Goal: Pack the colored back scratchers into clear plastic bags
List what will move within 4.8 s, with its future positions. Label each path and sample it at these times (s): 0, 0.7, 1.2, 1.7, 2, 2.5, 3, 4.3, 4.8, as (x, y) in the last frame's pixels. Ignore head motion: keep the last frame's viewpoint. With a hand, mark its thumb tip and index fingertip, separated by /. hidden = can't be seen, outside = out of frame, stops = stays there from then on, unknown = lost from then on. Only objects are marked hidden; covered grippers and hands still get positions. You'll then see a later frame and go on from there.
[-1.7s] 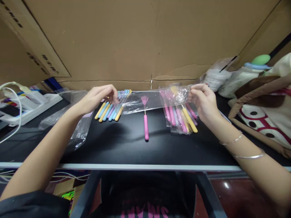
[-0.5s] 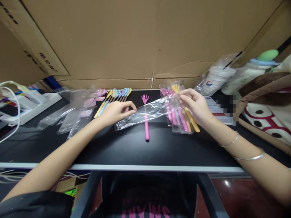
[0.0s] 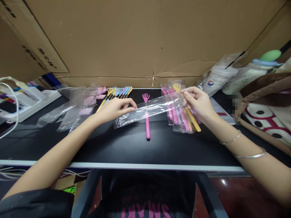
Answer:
clear plastic bag: (149, 109) (150, 110) (150, 110) (150, 113) (150, 115) (149, 114) (150, 115) (156, 103) (139, 105)
left hand: (135, 109)/(134, 110) (136, 114)/(136, 115) (135, 111)/(135, 113) (137, 114)/(138, 115) (138, 116)/(139, 118) (138, 117)/(140, 117) (138, 117)/(140, 118) (139, 111)/(141, 113) (140, 104)/(140, 102)
right hand: (182, 92)/(182, 94) (182, 93)/(183, 97) (178, 97)/(179, 98) (176, 100)/(179, 98) (176, 100)/(177, 98) (176, 99)/(178, 99) (176, 100)/(177, 98) (187, 90)/(186, 95) (183, 94)/(182, 96)

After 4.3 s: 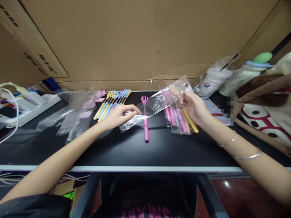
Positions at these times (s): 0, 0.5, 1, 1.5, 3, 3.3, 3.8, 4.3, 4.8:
clear plastic bag: (154, 105) (137, 108) (137, 108) (145, 122) (148, 122) (148, 117) (140, 106) (142, 105) (144, 111)
left hand: (137, 113)/(139, 115) (138, 107)/(138, 104) (138, 110)/(137, 95) (145, 122)/(154, 113) (130, 99)/(132, 101) (132, 99)/(130, 102) (119, 91)/(117, 92) (106, 85)/(106, 87) (105, 84)/(101, 81)
right hand: (183, 92)/(182, 97) (179, 96)/(179, 98) (173, 101)/(171, 102) (158, 137)/(148, 131) (160, 133)/(166, 141) (160, 122)/(165, 129) (162, 118)/(163, 115) (164, 113)/(165, 111) (164, 114)/(164, 112)

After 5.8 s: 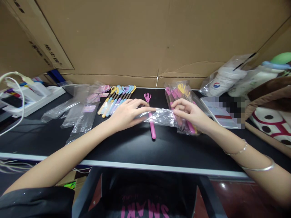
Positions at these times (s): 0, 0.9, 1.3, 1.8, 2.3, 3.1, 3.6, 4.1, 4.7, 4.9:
clear plastic bag: (148, 116) (147, 120) (147, 119) (147, 119) (148, 119) (145, 109) stops
pink back scratcher: (151, 116) (151, 116) (151, 116) (151, 116) (151, 116) (151, 116) (151, 116) (154, 119) (157, 123) (159, 121)
left hand: (146, 117)/(155, 110) (150, 128)/(157, 116) (148, 124)/(155, 114) (149, 125)/(154, 114) (150, 126)/(154, 114) (145, 115)/(149, 108) (144, 111)/(147, 105) stops
right hand: (172, 111)/(173, 108) (172, 111)/(173, 107) (171, 113)/(169, 107) (170, 115)/(168, 110) (172, 111)/(167, 107) (178, 104)/(177, 102) (161, 139)/(152, 135) (162, 132)/(158, 130) (164, 130)/(161, 127) (165, 125)/(161, 122)

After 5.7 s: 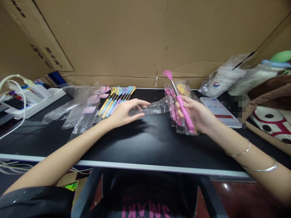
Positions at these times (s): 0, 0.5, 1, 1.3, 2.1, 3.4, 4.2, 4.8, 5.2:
clear plastic bag: (144, 110) (144, 111) (144, 111) (141, 113) (140, 113) (140, 118) (141, 121) (142, 114) (142, 114)
pink back scratcher: (179, 99) (190, 99) (192, 99) (194, 101) (189, 114) (181, 118) (177, 120) (182, 114) (180, 113)
left hand: (143, 114)/(148, 105) (144, 114)/(148, 108) (144, 115)/(148, 109) (143, 116)/(148, 110) (143, 117)/(147, 110) (147, 124)/(152, 114) (150, 127)/(155, 115) (145, 117)/(148, 105) (145, 118)/(150, 107)
right hand: (181, 106)/(176, 99) (185, 96)/(186, 103) (186, 98)/(191, 105) (187, 103)/(192, 106) (185, 117)/(189, 117) (173, 119)/(175, 118) (170, 119)/(172, 120) (173, 114)/(178, 113) (171, 113)/(178, 114)

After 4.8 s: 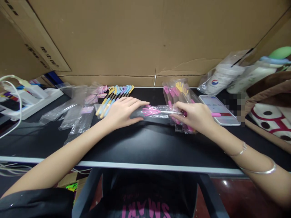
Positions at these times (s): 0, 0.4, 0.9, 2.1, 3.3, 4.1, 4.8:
clear plastic bag: (140, 113) (140, 113) (141, 114) (142, 115) (143, 114) (143, 113) (146, 116)
pink back scratcher: (181, 113) (179, 112) (177, 113) (172, 116) (169, 114) (164, 114) (161, 115)
left hand: (143, 117)/(146, 104) (144, 117)/(148, 106) (147, 121)/(150, 108) (143, 117)/(147, 110) (141, 114)/(145, 108) (141, 116)/(143, 109) (141, 117)/(147, 110)
right hand: (171, 113)/(177, 111) (170, 112)/(176, 112) (171, 114)/(172, 112) (174, 118)/(173, 117) (171, 116)/(173, 113) (172, 118)/(174, 118) (169, 119)/(167, 115)

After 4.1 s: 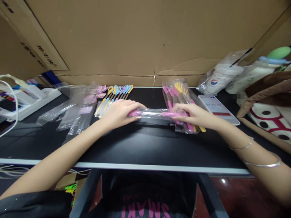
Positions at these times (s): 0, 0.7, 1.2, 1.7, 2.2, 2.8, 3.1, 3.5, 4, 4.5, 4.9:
clear plastic bag: (143, 113) (145, 116) (146, 115) (146, 116) (147, 118) (148, 119) (152, 113) (155, 112) (153, 113) stops
pink back scratcher: (164, 114) (161, 115) (160, 117) (159, 116) (158, 117) (157, 118) (164, 114) (167, 112) (165, 113) stops
left hand: (140, 116)/(143, 109) (140, 117)/(146, 110) (138, 115)/(145, 107) (137, 115)/(144, 106) (137, 115)/(147, 111) (141, 117)/(149, 112) (137, 113)/(144, 106) (137, 113)/(142, 105) (137, 114)/(141, 109) stops
right hand: (172, 118)/(173, 118) (169, 120)/(166, 115) (168, 121)/(166, 115) (169, 121)/(166, 114) (166, 123)/(163, 117) (166, 121)/(165, 119) (172, 118)/(171, 114) (179, 116)/(176, 111) (175, 115)/(174, 114) (173, 113)/(174, 113) (172, 114)/(173, 113)

